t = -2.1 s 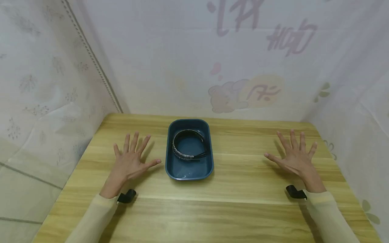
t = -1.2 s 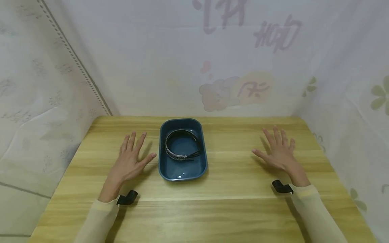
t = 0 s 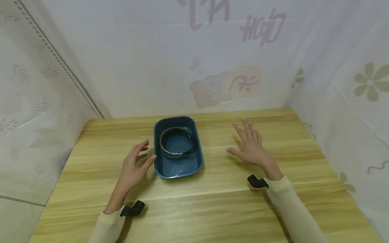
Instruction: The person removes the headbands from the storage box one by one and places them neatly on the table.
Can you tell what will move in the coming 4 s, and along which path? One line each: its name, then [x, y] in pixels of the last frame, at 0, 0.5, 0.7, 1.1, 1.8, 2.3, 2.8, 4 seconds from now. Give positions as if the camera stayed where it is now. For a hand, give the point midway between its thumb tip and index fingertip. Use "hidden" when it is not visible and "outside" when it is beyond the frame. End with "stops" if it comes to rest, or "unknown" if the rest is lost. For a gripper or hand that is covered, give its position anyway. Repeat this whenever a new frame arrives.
right hand: [226, 137] [212, 135] [207, 135] unknown

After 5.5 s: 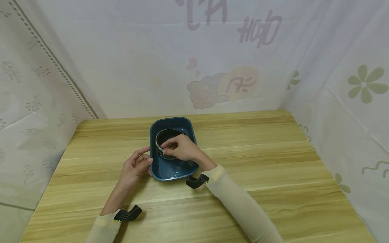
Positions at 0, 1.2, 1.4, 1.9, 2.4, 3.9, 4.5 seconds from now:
black headband with silver rhinestones: [173, 142] [172, 135] [174, 134] [183, 125] [198, 120] [222, 121] [223, 122]
right hand: [157, 152] [160, 147] [162, 146] [171, 137] [185, 129] [206, 126] [207, 127]

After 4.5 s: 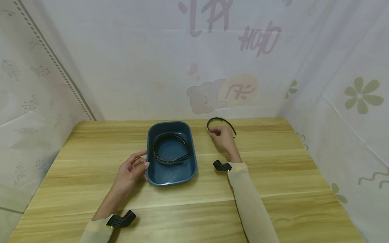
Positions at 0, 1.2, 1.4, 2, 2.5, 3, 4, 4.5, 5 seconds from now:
right hand: [205, 132] [205, 131] [203, 130] [196, 130] [186, 133] [178, 137] [161, 149] [155, 152] [151, 156]

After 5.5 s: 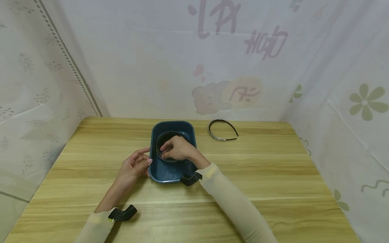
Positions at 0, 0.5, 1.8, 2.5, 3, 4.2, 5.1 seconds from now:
black toothed headband with dark trim: [173, 146] [173, 144] [173, 137] [186, 129] [200, 127] [229, 124] [244, 124]
right hand: [155, 155] [157, 152] [158, 148] [170, 141] [184, 136] [213, 130] [228, 128]

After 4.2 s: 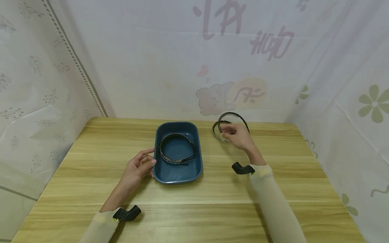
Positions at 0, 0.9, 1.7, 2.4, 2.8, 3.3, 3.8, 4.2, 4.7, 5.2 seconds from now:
black toothed headband with dark trim: [233, 126] [248, 125] [256, 130] stops
right hand: [217, 132] [232, 129] [240, 131] [240, 132] [240, 130] [236, 125] [226, 125] [217, 127] [204, 128] [190, 128]

